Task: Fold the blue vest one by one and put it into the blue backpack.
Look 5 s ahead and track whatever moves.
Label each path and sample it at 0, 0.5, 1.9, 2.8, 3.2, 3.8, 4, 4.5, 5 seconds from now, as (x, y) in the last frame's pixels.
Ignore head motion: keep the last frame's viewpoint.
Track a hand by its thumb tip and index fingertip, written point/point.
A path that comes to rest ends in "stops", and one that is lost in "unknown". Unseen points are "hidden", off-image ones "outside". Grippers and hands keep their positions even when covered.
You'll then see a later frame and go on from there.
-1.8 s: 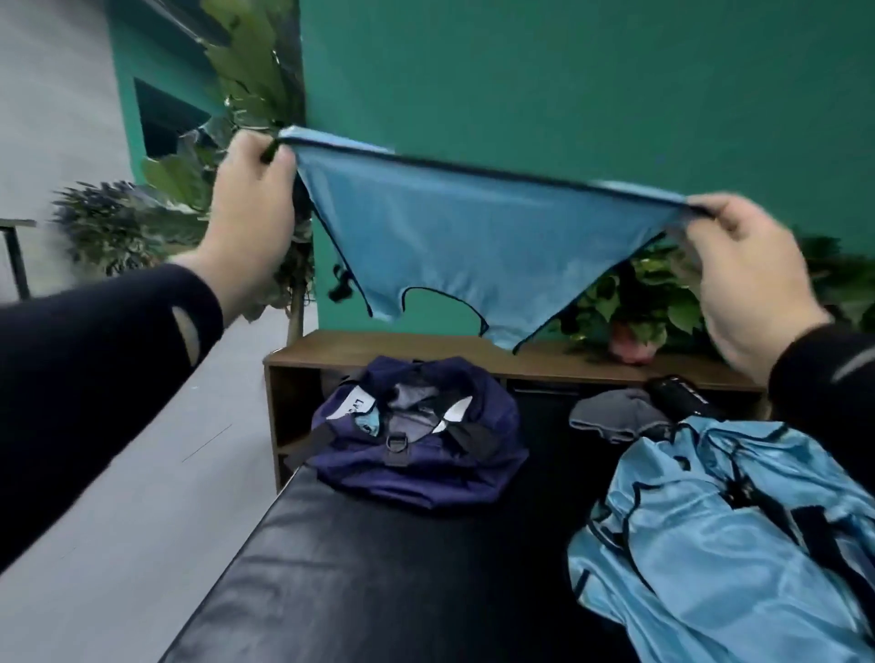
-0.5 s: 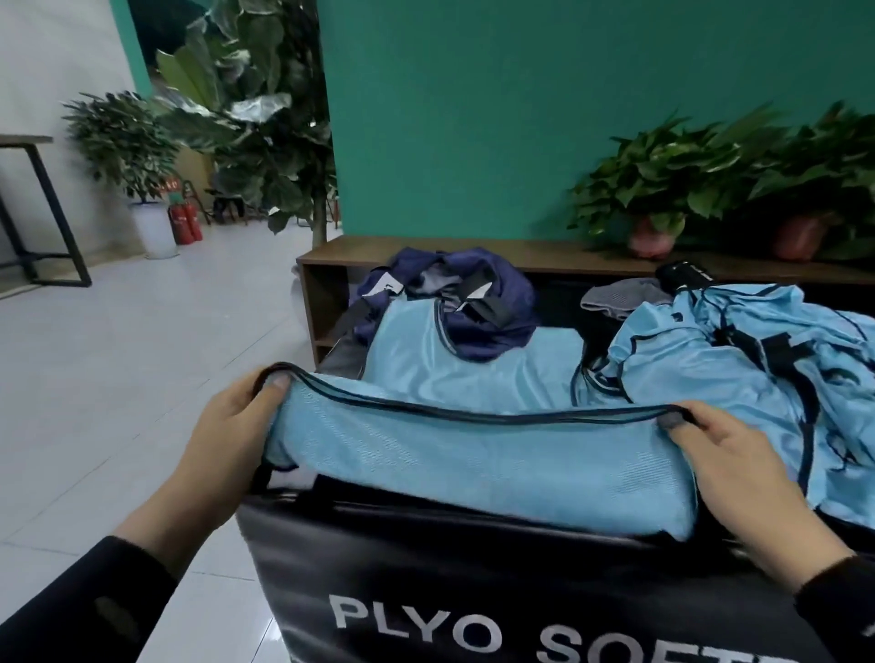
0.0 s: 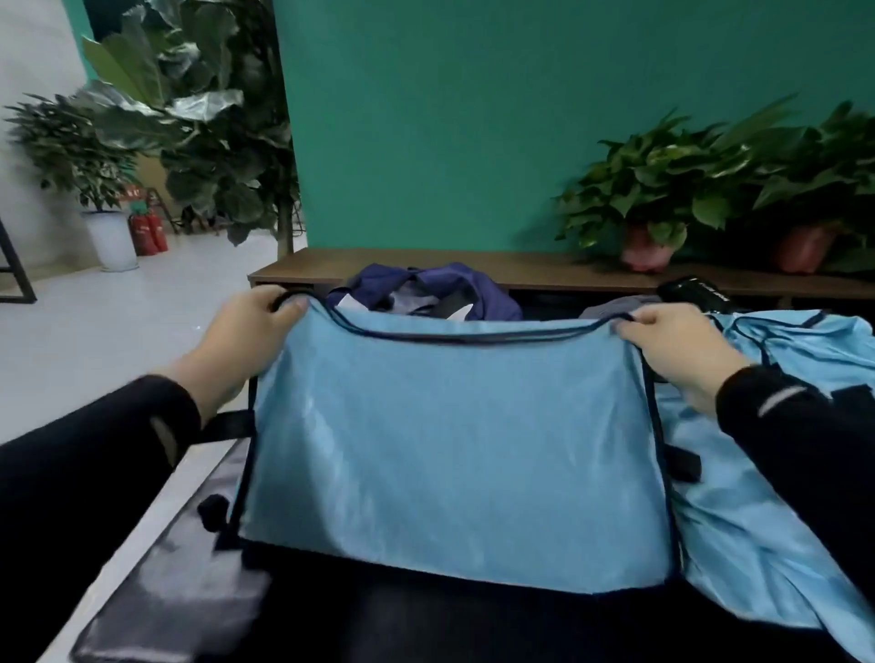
light blue vest with black trim: (458, 444) (457, 441) (470, 430) (434, 475) (429, 494) (438, 477) (440, 472) (412, 534) (424, 497)
left hand: (306, 304)/(304, 319) (465, 488)/(464, 493) (188, 234)/(211, 238) (369, 455)/(375, 467) (292, 593)/(279, 570) (292, 588)/(298, 549) (290, 546)/(287, 549) (219, 551)/(236, 556) (289, 441)/(259, 453)
right hand: (607, 327)/(620, 347) (487, 499)/(484, 516) (761, 236)/(749, 210) (526, 480)/(541, 506) (615, 628)/(587, 562) (609, 557)/(578, 532) (607, 545)/(597, 547) (613, 519)/(591, 521) (524, 430)/(516, 415)

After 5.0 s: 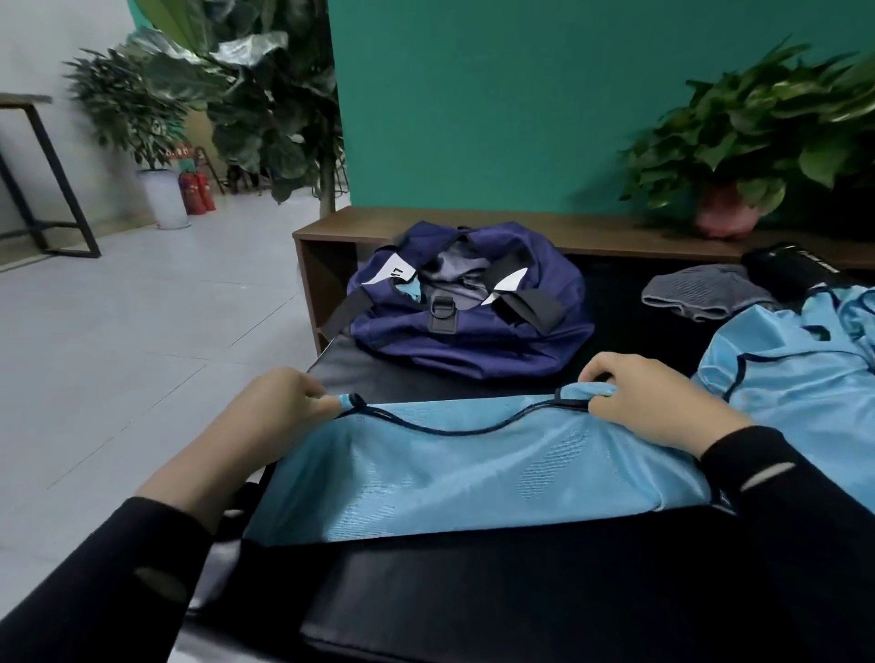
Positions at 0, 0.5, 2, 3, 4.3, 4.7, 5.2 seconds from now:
light blue vest with black trim: (479, 472) (475, 461) (494, 477) (530, 470) (551, 459) (552, 488) (556, 485)
left hand: (339, 404)/(309, 414) (431, 484)/(437, 449) (323, 472)/(360, 462) (408, 470)/(360, 487) (421, 499)/(434, 480) (448, 472)/(434, 483) (477, 468)/(485, 458)
right hand: (589, 407)/(581, 391) (505, 463)/(508, 446) (501, 508)/(482, 495) (494, 553)/(542, 595) (529, 562)/(522, 582) (577, 542)/(581, 529) (535, 626)/(541, 550)

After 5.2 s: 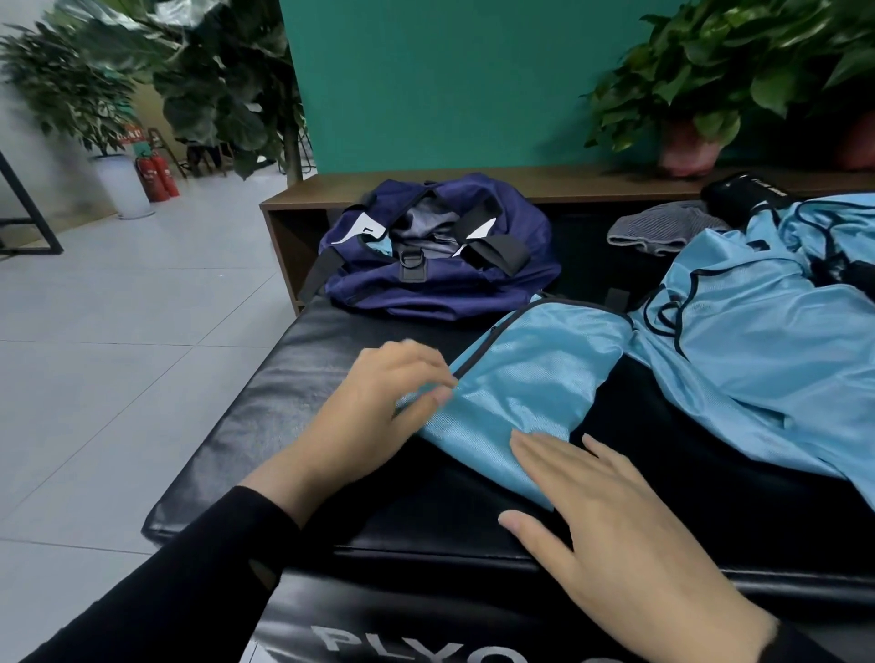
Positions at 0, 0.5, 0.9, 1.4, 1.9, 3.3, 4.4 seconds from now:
light blue vest with black trim: (520, 396) (517, 395) (511, 409) (516, 406) (514, 405) (511, 422) (492, 415)
left hand: (448, 391)/(456, 384) (430, 439)/(456, 386) (435, 423)/(440, 418) (480, 455)/(494, 413) (460, 468)/(474, 397) (471, 482)/(477, 409) (458, 434)/(463, 388)
right hand: (502, 509)/(510, 455) (515, 473)/(507, 408) (555, 460)/(545, 433) (539, 494)/(516, 428) (553, 483)/(540, 394) (560, 482)/(540, 418) (517, 433)/(496, 385)

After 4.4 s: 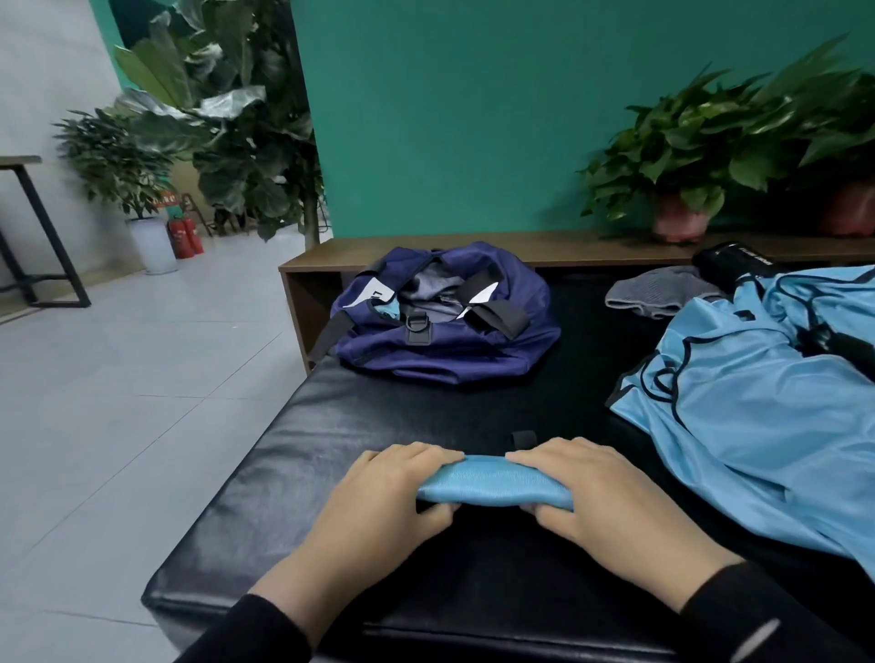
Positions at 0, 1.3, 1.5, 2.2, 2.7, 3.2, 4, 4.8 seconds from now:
light blue vest with black trim: (492, 481) (458, 368) (460, 299) (413, 298) stops
light blue vest with black trim: (752, 417) (752, 417) (752, 417) (752, 417) (752, 417) (752, 417) (752, 417) (729, 421)
left hand: (458, 501)/(463, 452) (375, 348)/(392, 357) (356, 318)/(354, 319) (358, 278)/(356, 288) (362, 280)/(362, 291) (380, 271)/(370, 267) (677, 385)/(684, 389) (716, 401)/(683, 349)
right hand: (516, 501)/(495, 451) (459, 358)/(453, 368) (459, 289)/(459, 303) (415, 288)/(423, 294) (408, 316)/(409, 315) (458, 265)/(442, 284) (712, 365)/(705, 350) (871, 321)/(855, 338)

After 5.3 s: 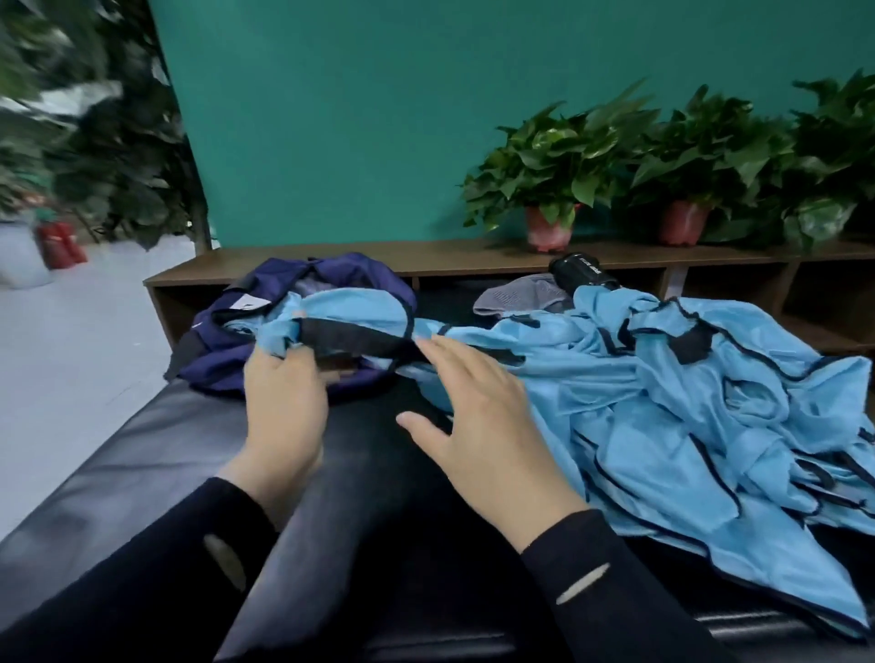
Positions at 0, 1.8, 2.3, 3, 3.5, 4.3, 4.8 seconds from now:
light blue vest with black trim: (458, 358) (350, 441) (350, 461) (327, 452) (325, 374) (312, 423) (311, 445)
left hand: (305, 355)/(318, 315) (215, 389)/(215, 380) (268, 487)/(262, 474) (306, 518)/(308, 474) (206, 342)/(219, 312) (159, 344)/(176, 354) (252, 494)/(252, 448)
right hand: (401, 407)/(415, 335) (348, 431)/(334, 411) (362, 439)/(374, 451) (381, 455)/(385, 457) (378, 351)/(385, 324) (438, 333)/(437, 335) (303, 507)/(340, 472)

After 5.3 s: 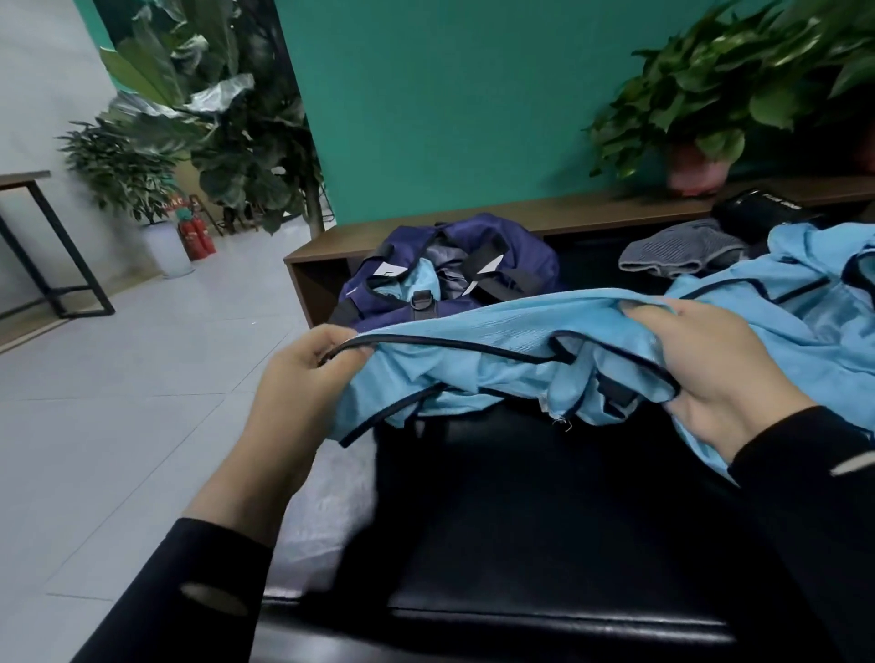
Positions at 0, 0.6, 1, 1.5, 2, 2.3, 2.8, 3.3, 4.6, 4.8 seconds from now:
light blue vest with black trim: (499, 355) (512, 365) (501, 360) (495, 364) (503, 351) (547, 302) (571, 507) (488, 463) (475, 448) (467, 454)
left hand: (369, 347)/(371, 355) (458, 341)/(471, 343) (397, 329)/(419, 351) (347, 313)/(362, 315) (256, 189)/(303, 203) outside/(233, 26) (518, 344)/(534, 380) (351, 287)/(362, 298) (336, 378)/(372, 305) (347, 379)/(376, 360)
right hand: (619, 306)/(603, 305) (469, 397)/(482, 394) (590, 296)/(603, 333) (565, 310)/(598, 306) (669, 228)/(654, 242) (749, 9)/(717, 74) (593, 284)/(562, 309) (618, 393)/(640, 406) (612, 423)/(635, 400) (577, 392)/(596, 400)

